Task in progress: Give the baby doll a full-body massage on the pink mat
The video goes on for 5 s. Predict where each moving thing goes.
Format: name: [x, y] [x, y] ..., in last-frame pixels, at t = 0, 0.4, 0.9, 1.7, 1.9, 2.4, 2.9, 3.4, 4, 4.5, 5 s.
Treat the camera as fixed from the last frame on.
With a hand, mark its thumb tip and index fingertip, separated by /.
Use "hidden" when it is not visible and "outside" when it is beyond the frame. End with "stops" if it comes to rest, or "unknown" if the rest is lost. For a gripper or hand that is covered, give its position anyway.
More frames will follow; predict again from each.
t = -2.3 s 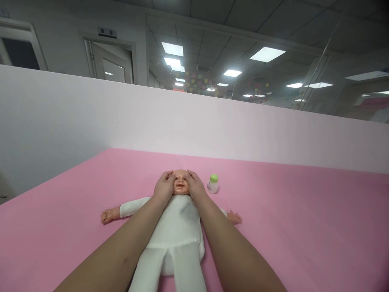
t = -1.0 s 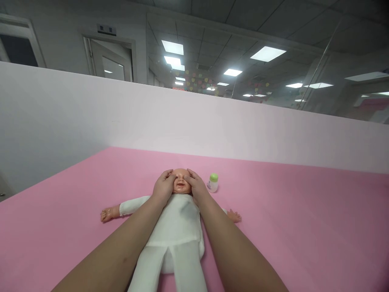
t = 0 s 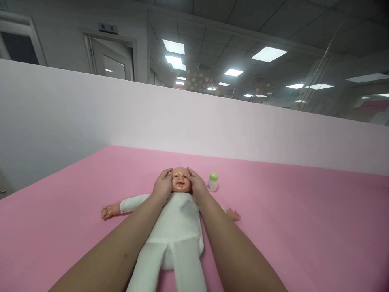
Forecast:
left hand: [174, 173]/[174, 169] [179, 174]/[174, 170] [173, 173]/[174, 170] [175, 172]/[173, 170] [172, 173]/[173, 170] [179, 174]/[173, 170] [172, 173]/[173, 170] [179, 175]/[173, 169] [176, 172]/[174, 169] [179, 188]/[170, 168] [177, 181]/[170, 170]
right hand: [187, 175]/[187, 168] [182, 174]/[187, 168] [188, 174]/[187, 168] [187, 173]/[186, 168] [187, 176]/[187, 168] [182, 174]/[187, 168] [188, 175]/[187, 168] [182, 175]/[186, 168] [188, 176]/[187, 168] [179, 188]/[190, 168] [179, 183]/[190, 168]

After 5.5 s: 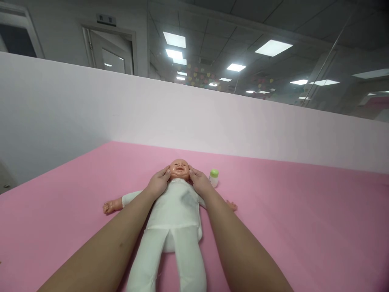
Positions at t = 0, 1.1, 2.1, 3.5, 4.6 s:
right hand: [189, 169]/[187, 165] [187, 170]/[186, 166] [188, 169]/[183, 171] [180, 174]/[185, 169] [184, 171]/[184, 170]

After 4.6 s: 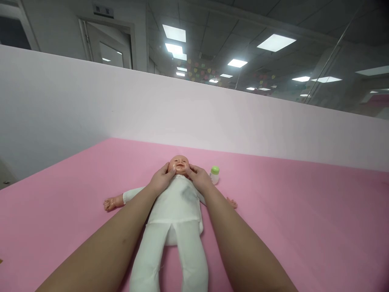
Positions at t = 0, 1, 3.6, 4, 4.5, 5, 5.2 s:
baby doll in white onesie: [177, 204] [176, 205] [187, 204] stops
right hand: [185, 168]/[185, 166] [185, 167]/[185, 166] [212, 175]/[211, 164] [211, 173]/[208, 163] [129, 233]/[148, 192] [124, 241]/[144, 190] [129, 233]/[147, 190]

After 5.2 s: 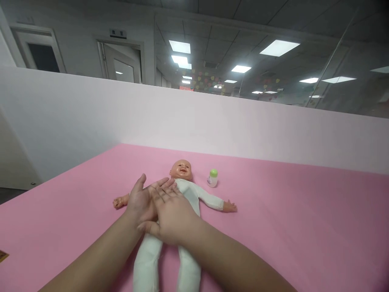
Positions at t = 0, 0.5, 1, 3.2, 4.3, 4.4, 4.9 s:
baby doll in white onesie: [185, 198] [185, 198] [185, 198] [182, 205] [179, 207] [178, 208] [183, 208]
left hand: [147, 174]/[168, 178] [150, 175]/[169, 177] [138, 172]/[161, 174] [182, 218]/[194, 205] [174, 198]/[174, 186] [176, 200]/[176, 188] [177, 205]/[179, 191]
right hand: [136, 225]/[152, 190] [125, 245]/[145, 191] [131, 238]/[146, 194] [193, 205]/[194, 195] [178, 234]/[167, 222] [181, 221]/[175, 205] [192, 200]/[193, 193]

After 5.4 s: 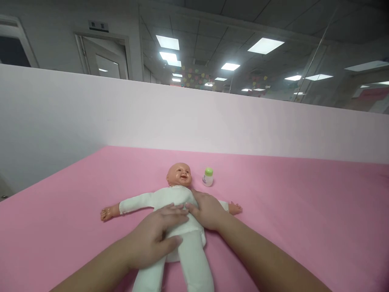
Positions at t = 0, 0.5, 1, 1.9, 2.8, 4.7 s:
left hand: [179, 239]/[193, 218] [173, 203]/[171, 188] [171, 202]/[170, 189] [175, 215]/[180, 202] [180, 209]/[181, 191] [130, 208]/[132, 202]
right hand: [187, 203]/[188, 196] [185, 213]/[182, 202] [167, 270]/[154, 257] [187, 202]/[187, 196] [190, 201]/[187, 194] [231, 216]/[230, 215]

